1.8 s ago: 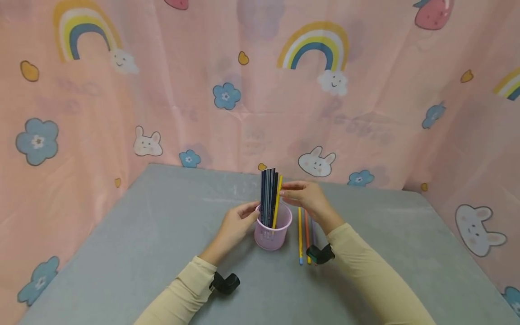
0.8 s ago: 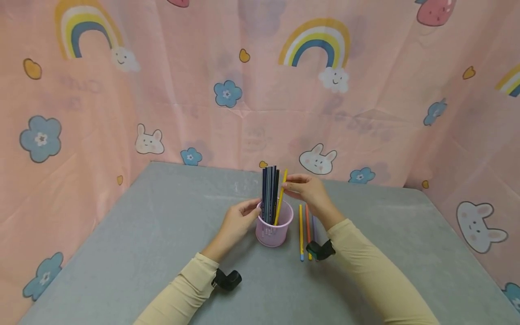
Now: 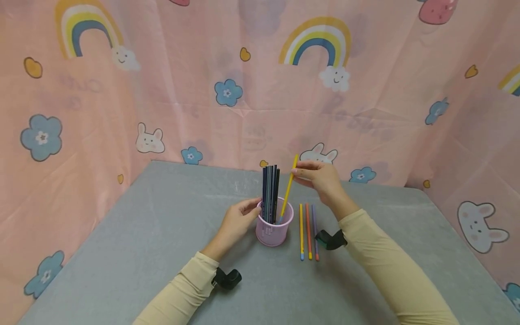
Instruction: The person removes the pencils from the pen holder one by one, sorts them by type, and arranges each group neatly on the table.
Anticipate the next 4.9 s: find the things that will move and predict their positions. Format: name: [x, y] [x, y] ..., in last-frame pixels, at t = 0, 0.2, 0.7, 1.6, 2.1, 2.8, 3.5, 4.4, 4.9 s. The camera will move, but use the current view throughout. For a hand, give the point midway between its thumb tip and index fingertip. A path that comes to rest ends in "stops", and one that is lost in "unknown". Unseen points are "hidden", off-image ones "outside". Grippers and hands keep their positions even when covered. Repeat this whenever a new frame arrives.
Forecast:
yellow pencil with blue eraser: [289, 187] [291, 184] [306, 174] [328, 194] [329, 208] [327, 222] [324, 227] [323, 229] [322, 231]
right hand: [300, 168] [301, 165] [318, 154] [337, 173] [337, 186] [334, 199] [331, 205] [329, 209] [326, 212]

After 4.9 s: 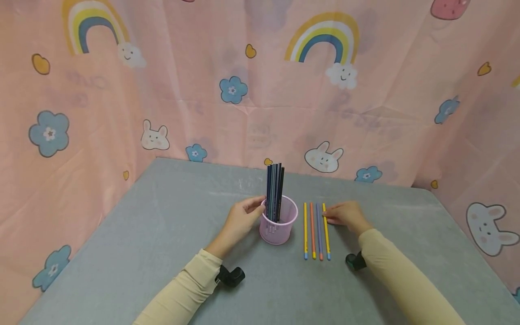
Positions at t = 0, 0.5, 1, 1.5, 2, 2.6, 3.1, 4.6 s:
black pencil: hidden hidden hidden hidden [280, 197] [280, 197] [280, 197] [294, 188]
right hand: [331, 212] [332, 204] [322, 191] [305, 183] [295, 184] [290, 182] [288, 181] [305, 170]

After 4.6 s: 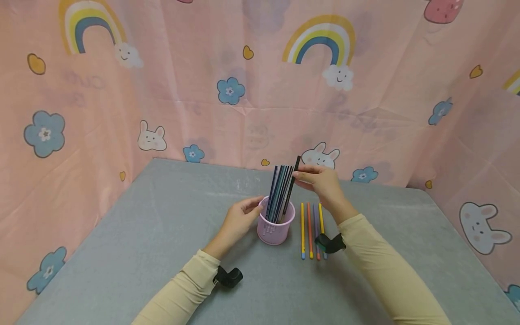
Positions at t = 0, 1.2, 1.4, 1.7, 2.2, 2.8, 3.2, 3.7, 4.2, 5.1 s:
black pencil: [291, 188] [328, 186] [333, 193] [337, 203] [336, 216] [334, 226] [331, 230] [329, 232] [326, 208] [326, 208]
right hand: [302, 170] [337, 164] [344, 171] [347, 181] [345, 192] [340, 204] [335, 208] [335, 213] [336, 209] [309, 201]

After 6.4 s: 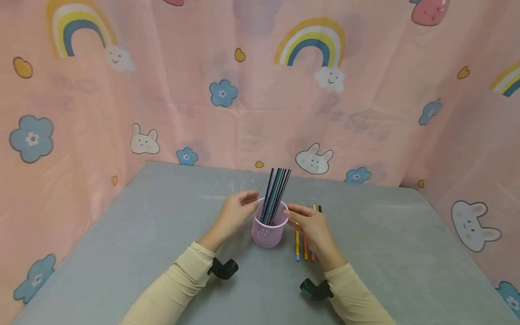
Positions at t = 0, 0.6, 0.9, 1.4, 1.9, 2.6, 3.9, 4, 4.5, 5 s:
dark blue pencil with white eraser: [266, 197] [266, 197] [267, 197] [266, 190] [259, 171] [247, 194] [240, 223] stops
left hand: [267, 197] [278, 181] [279, 180] [277, 172] [269, 148] [258, 170] [251, 201] [251, 202] [252, 205] [252, 207]

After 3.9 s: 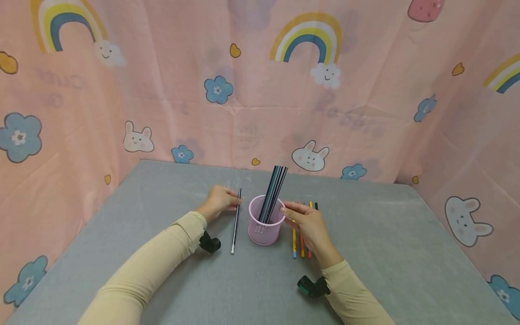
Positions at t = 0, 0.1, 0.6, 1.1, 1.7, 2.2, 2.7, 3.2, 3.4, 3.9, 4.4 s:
left hand: [248, 199] [248, 200] [248, 203] [248, 205] [247, 191] [261, 182] [272, 182] [277, 182] [278, 182] [279, 183] [277, 174]

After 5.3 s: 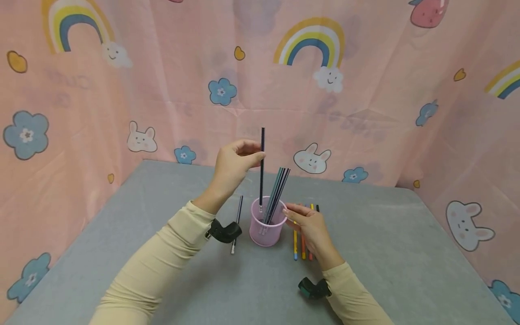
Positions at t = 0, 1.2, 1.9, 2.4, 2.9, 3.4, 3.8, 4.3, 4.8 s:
dark blue pencil with white eraser: [262, 171] [237, 190] [232, 205] [231, 215] [230, 219] [230, 221] stops
left hand: [272, 151] [249, 170] [245, 186] [244, 196] [243, 201] [243, 205] [243, 206] [245, 192] [266, 184]

